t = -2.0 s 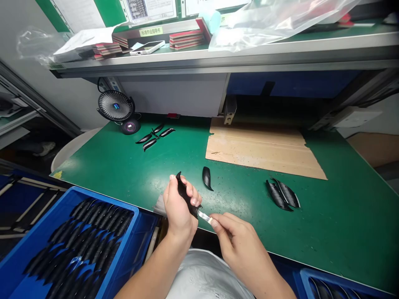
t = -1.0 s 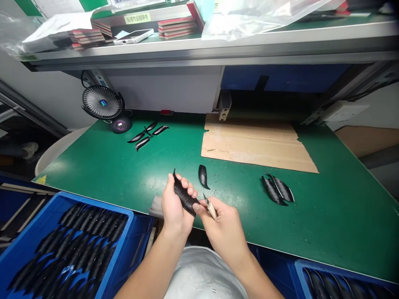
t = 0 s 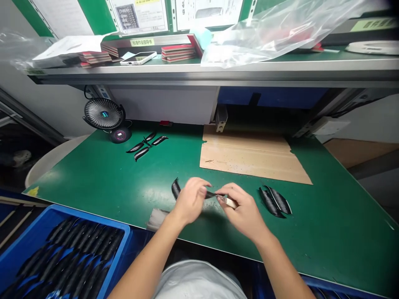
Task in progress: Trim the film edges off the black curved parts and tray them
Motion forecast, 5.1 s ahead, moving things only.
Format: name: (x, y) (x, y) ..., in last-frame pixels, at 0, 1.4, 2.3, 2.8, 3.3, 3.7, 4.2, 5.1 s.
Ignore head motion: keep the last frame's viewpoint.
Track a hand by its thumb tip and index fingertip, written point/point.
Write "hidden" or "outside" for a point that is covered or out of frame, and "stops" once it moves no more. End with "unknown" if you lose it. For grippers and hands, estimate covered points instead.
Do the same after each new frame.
black curved part: (208, 194) (188, 214) (186, 216) (163, 192) (178, 194) stops
black curved part: (269, 202) (269, 202) (269, 202) (269, 202) (247, 211) (221, 219) (200, 224) (200, 239)
white utility knife: (229, 202) (206, 235) (229, 237) (242, 236) (261, 220) (255, 238) (219, 236) (213, 240)
left hand: (201, 185)/(208, 189) (173, 189)/(183, 195) (176, 194)/(178, 192) (159, 181)/(161, 179) (194, 193)/(193, 190) (219, 192)/(216, 199) (168, 192)/(173, 219) (166, 207)/(175, 237)
right hand: (221, 198)/(216, 195) (210, 235)/(203, 243) (212, 236)/(213, 224) (233, 229)/(236, 243) (265, 225)/(252, 216) (251, 242)/(244, 221) (220, 245)/(212, 223) (213, 242)/(200, 233)

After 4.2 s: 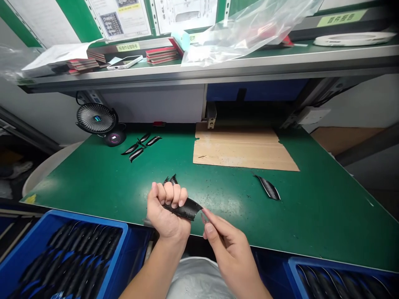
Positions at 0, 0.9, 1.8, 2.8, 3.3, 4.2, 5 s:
black curved part: (185, 208) (183, 218) (182, 214) (179, 211) (181, 210) (210, 197) (236, 196)
black curved part: (269, 188) (269, 188) (269, 188) (269, 188) (269, 188) (269, 188) (228, 191)
white utility knife: (205, 218) (199, 223) (202, 219) (230, 237) (204, 228) (246, 214) (260, 207)
left hand: (155, 181)/(161, 205) (152, 194)/(161, 219) (154, 188)/(161, 213) (155, 181)/(157, 204) (155, 180)/(156, 201) unknown
right hand: (205, 226)/(199, 208) (199, 224)/(188, 218) (204, 223)/(194, 226) (216, 227)/(212, 236) (200, 232)/(198, 211) (230, 206)/(229, 206) (247, 198)/(244, 196)

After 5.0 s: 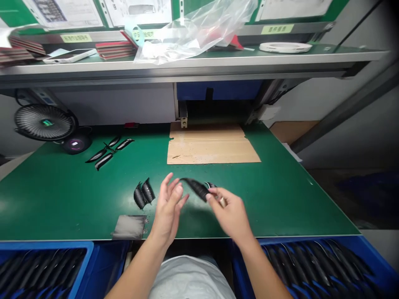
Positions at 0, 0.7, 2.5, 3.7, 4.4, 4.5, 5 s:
black curved part: (139, 196) (139, 196) (130, 192) (103, 236) (122, 230) (111, 227) (123, 231)
black curved part: (198, 188) (142, 224) (213, 193) stops
white utility knife: (221, 200) (155, 224) hidden (186, 209) stops
left hand: (179, 186)/(174, 182) (112, 205)/(119, 227) (135, 201)/(133, 189) (79, 219)/(81, 217) (81, 218)/(84, 216) stops
right hand: (211, 193)/(210, 191) (163, 226)/(155, 217) unknown

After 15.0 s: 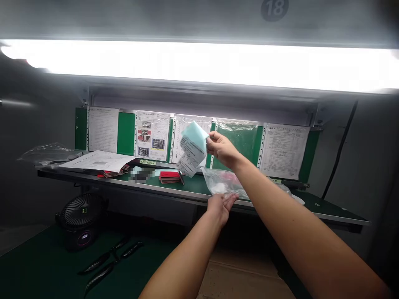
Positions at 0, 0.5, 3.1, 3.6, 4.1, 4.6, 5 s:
blue-backed label roll: (194, 143) (256, 181) (189, 172) stops
large clear plastic bag: (229, 184) hidden (184, 175) stops
short blue-backed label strip: (154, 171) (154, 171) (154, 171) (142, 166) (146, 161) (165, 139) (167, 147)
right hand: (207, 138)/(207, 139) (257, 161)/(256, 160) (189, 162)/(184, 161) (138, 162)/(144, 164) (139, 156)/(142, 157) (175, 129)/(173, 127) (168, 143)/(170, 143)

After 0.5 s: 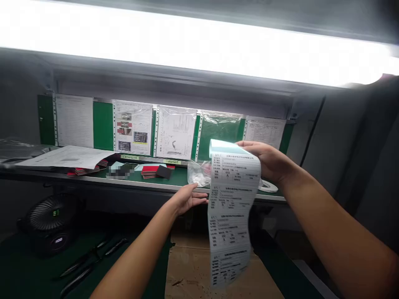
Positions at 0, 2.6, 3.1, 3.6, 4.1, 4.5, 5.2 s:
blue-backed label roll: (234, 170) (173, 165) stops
short blue-backed label strip: (136, 165) (136, 165) (123, 161) (128, 156) (146, 131) (148, 140) (148, 148)
right hand: (234, 151)/(234, 150) (172, 155)/(167, 154) (117, 157)/(125, 159) (118, 150)/(122, 151) (156, 120)/(154, 118) (147, 135)/(150, 135) (146, 138)/(142, 134)

